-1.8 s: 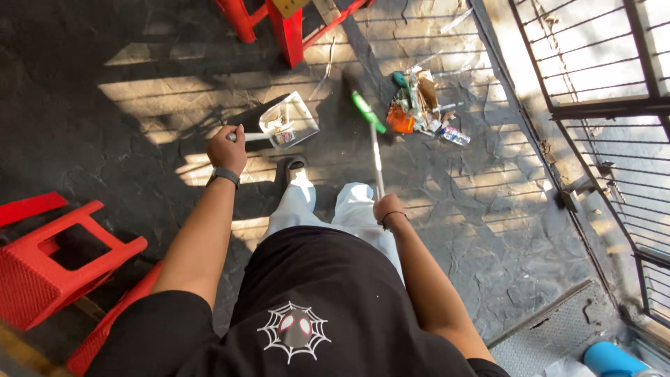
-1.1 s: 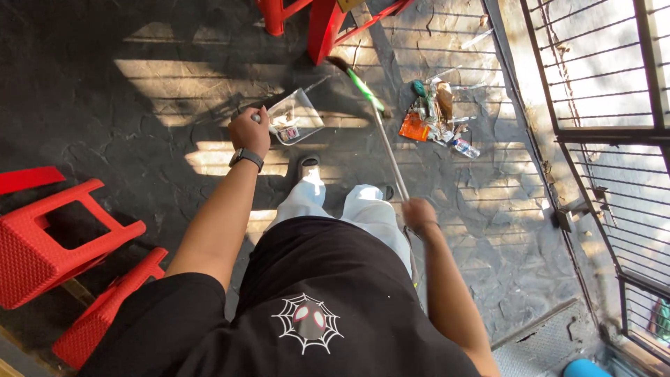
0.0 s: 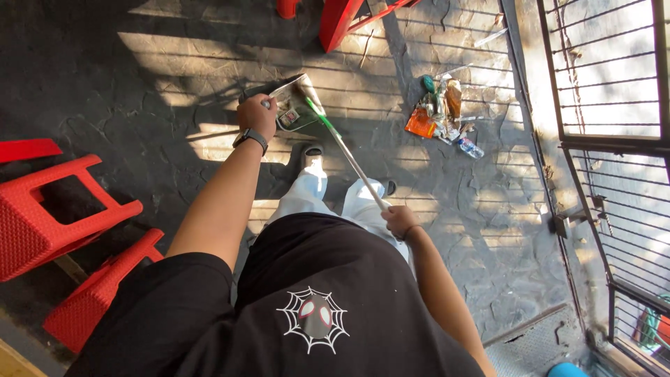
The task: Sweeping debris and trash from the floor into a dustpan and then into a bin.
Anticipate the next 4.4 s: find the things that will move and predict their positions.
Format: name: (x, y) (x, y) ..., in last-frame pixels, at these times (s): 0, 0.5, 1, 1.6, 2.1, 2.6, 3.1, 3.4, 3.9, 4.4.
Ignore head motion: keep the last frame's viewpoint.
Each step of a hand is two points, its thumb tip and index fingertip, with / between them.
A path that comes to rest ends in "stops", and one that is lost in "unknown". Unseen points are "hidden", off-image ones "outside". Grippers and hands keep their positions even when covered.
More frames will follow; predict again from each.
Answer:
green broom with white handle: (334, 133) (384, 133) (325, 130) (344, 143) (371, 148) (359, 145) (340, 103) (315, 110) (335, 96) (335, 138)
long-handled gray dustpan: (296, 105) (291, 107) (285, 109) (287, 113) (288, 136) (264, 176) (243, 146) (236, 112) (236, 104) (278, 109)
left hand: (274, 97)/(271, 102) (264, 103)/(259, 104) (267, 105)/(264, 105) (269, 110)/(266, 113) (234, 146)/(229, 149) (188, 213)/(191, 214) (190, 168)/(188, 170) (205, 120)/(202, 124) (212, 108)/(212, 111) (263, 119)/(260, 118)
right hand: (382, 213)/(386, 220) (402, 217)/(403, 226) (401, 226)/(400, 231) (389, 228)/(392, 231) (396, 246)/(400, 248) (395, 217)/(399, 225) (376, 175)/(379, 184) (376, 185)/(380, 189) (400, 196)/(402, 188) (405, 219)/(402, 217)

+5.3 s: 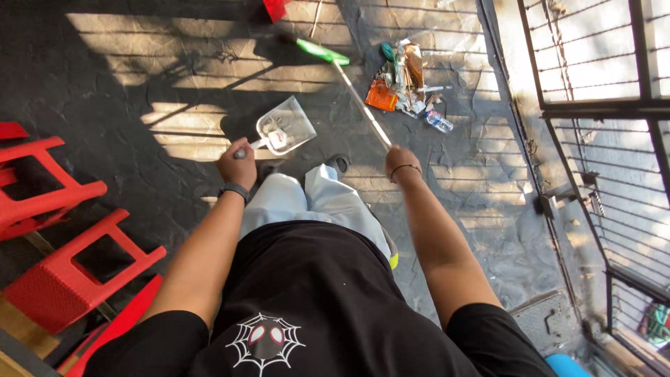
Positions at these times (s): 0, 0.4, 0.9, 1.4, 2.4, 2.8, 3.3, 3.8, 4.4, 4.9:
green broom with white handle: (335, 62) (275, 143) (319, 110) (265, 154) (285, 133) (267, 166) (285, 160) (334, 168) (448, 176) (435, 181)
long-handled gray dustpan: (286, 127) (272, 140) (236, 156) (218, 170) (203, 189) (189, 195) (190, 194) (261, 171) (363, 161) (388, 156)
left hand: (248, 145)/(245, 140) (245, 161)/(241, 158) (211, 182)/(208, 178) (204, 191)/(201, 187) (164, 214)/(167, 215) (165, 211)/(168, 211) (161, 216)/(164, 214) (238, 187)/(236, 185) (325, 168)/(322, 167) (362, 162)/(360, 159)
right hand: (392, 159)/(394, 156) (370, 204)/(375, 206) (358, 194)/(366, 199) (363, 240)/(371, 239) (363, 210)/(371, 215) (338, 216)/(347, 214) (374, 243)/(381, 237) (391, 238)/(394, 237) (481, 272)/(484, 276) (505, 294)/(503, 290)

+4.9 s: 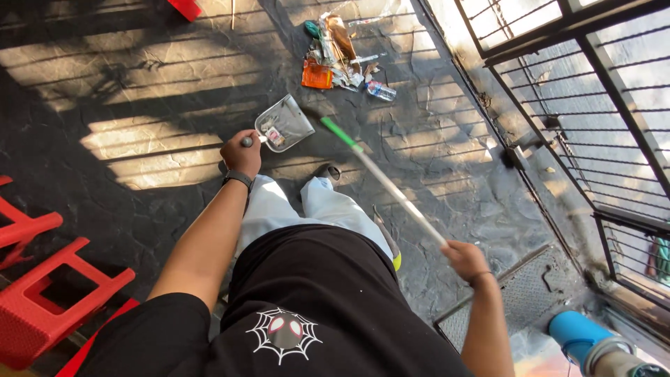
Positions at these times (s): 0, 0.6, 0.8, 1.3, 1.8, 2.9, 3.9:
green broom with white handle: (354, 146) (407, 124) (392, 141) (389, 147) (361, 165) (422, 150) (444, 121)
long-handled gray dustpan: (284, 124) (315, 128) (313, 134) (314, 136) (307, 137) (323, 135) (316, 138)
small plastic bottle with blue label: (381, 91) (381, 91) (356, 105) (311, 128) (303, 130) stops
left hand: (255, 133)/(254, 131) (288, 144)/(285, 143) (292, 142)/(288, 143) (287, 144)/(283, 145) (277, 145)/(273, 146) (281, 134)/(278, 136) (263, 149)/(261, 149)
right hand: (443, 248)/(444, 245) (445, 206)/(446, 205) (429, 228)/(432, 231) (438, 246)/(437, 247) (438, 252)/(439, 246) (428, 247)/(429, 249) (445, 207)/(450, 202)

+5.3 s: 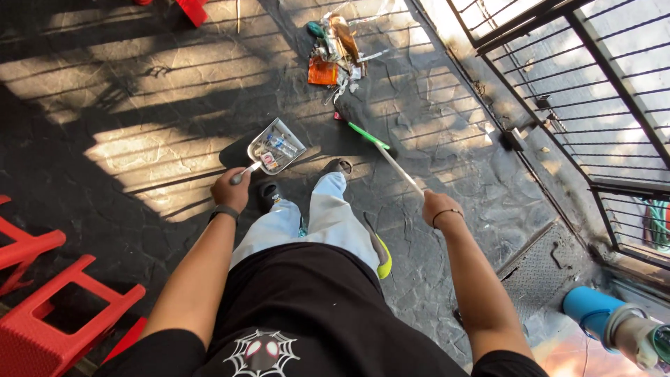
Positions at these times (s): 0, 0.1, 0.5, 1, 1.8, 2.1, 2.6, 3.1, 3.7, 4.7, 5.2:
green broom with white handle: (377, 145) (360, 151) (323, 150) (302, 170) (444, 100) (444, 35) (446, 109) (456, 98) (450, 128) (497, 28) (487, 86)
long-handled gray dustpan: (276, 147) (274, 148) (262, 156) (258, 157) (302, 142) (346, 126) (388, 140) (398, 165) (402, 158) (440, 122) (442, 127)
small plastic bottle with blue label: (281, 143) (278, 145) (266, 157) (262, 159) (305, 144) (348, 125) (390, 139) (400, 164) hidden (439, 113) (441, 124)
small red wrapper: (338, 115) (321, 122) (273, 151) (273, 145) (290, 141) (314, 134) (358, 142) (364, 151) (358, 158) (393, 139) (391, 146)
left hand: (249, 172)/(244, 170) (253, 171)/(248, 168) (244, 167)/(242, 166) (244, 169)/(240, 168) (279, 156)/(275, 157) (328, 155)/(324, 157) (383, 164)/(379, 164) (395, 189)/(390, 189) (398, 193)/(393, 193) (450, 167)/(445, 169) (443, 169)/(437, 172)
right hand: (429, 201)/(429, 200) (419, 214)/(418, 211) (402, 239)/(407, 231) (388, 244)/(392, 246) (463, 193)/(467, 204) (491, 133)/(497, 137) (533, 159)/(530, 158) (567, 147)/(569, 146) (581, 126)/(578, 126) (603, 37)/(593, 39) (622, 80)/(612, 76)

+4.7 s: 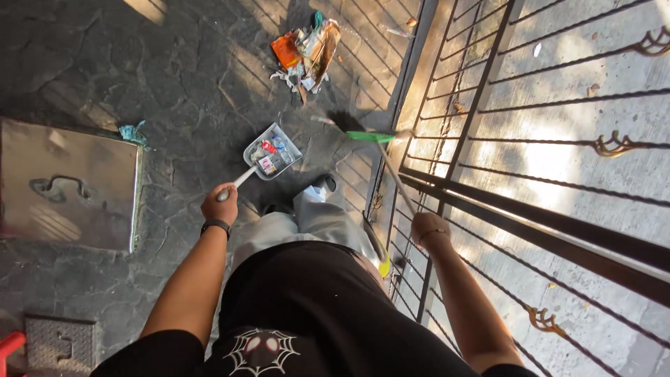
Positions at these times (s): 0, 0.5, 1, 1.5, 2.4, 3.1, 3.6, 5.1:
green broom with white handle: (377, 140) (324, 167) (311, 188) (342, 194) (317, 181) (318, 185) (292, 194) (201, 51)
long-handled gray dustpan: (272, 152) (269, 157) (254, 172) (231, 207) (219, 209) (237, 192) (237, 188) (154, 111)
small plastic bottle with blue label: (280, 146) (270, 154) (260, 162) (233, 203) (218, 207) (232, 192) (235, 184) (152, 106)
small red wrapper: (268, 147) (261, 155) (251, 170) (222, 205) (209, 208) (223, 196) (227, 188) (143, 105)
left hand: (234, 187)/(231, 186) (227, 182)/(225, 181) (223, 190)/(221, 188) (202, 223)/(203, 221) (197, 227)/(197, 224) (199, 214)/(195, 215) (205, 222)/(201, 222) (94, 108)/(97, 110)
right hand: (420, 228)/(418, 225) (394, 269)/(397, 261) (359, 270)/(366, 274) (355, 284)/(360, 286) (340, 268)/(346, 267) (390, 272)/(394, 262) (370, 247)/(371, 237) (272, 189)/(285, 187)

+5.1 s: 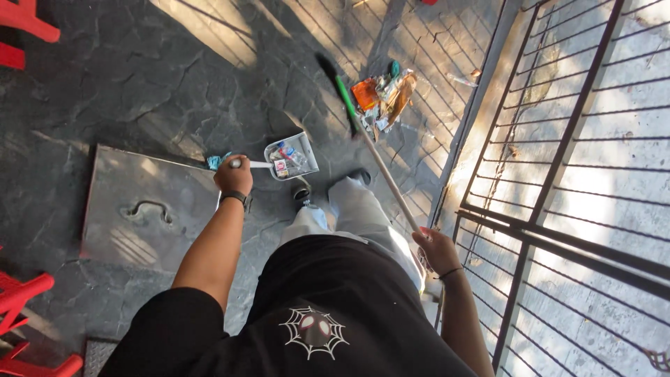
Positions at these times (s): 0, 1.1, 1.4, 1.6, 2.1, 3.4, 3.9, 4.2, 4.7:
green broom with white handle: (353, 112) (360, 27) outside outside (322, 8) (306, 59) (310, 67) (417, 150) (396, 207)
long-handled gray dustpan: (291, 157) (296, 12) (293, 15) (285, 22) (261, 21) (242, 44) (275, 67) (301, 93) (306, 153)
small plastic bottle with blue label: (290, 153) (295, 7) (288, 9) (283, 14) (258, 17) (249, 38) (279, 65) (309, 86) (315, 151)
small red wrapper: (283, 152) (288, 11) (285, 16) (278, 21) (252, 20) (234, 38) (265, 61) (292, 89) (298, 147)
left hand: (245, 155)/(243, 156) (266, 28)/(261, 33) (250, 24)/(250, 29) (242, 20)/(240, 25) (221, 29)/(220, 33) (212, 53)/(211, 54) (215, 61)/(212, 63) (232, 101)/(228, 102) (239, 132)/(236, 133)
right hand: (415, 235)/(417, 231) (437, 103)/(436, 107) (444, 93)/(444, 90) (426, 72)/(428, 76) (419, 80)/(419, 84) (336, 148)/(340, 148) (372, 220)/(375, 214) (416, 280)/(421, 278) (384, 282)/(381, 294)

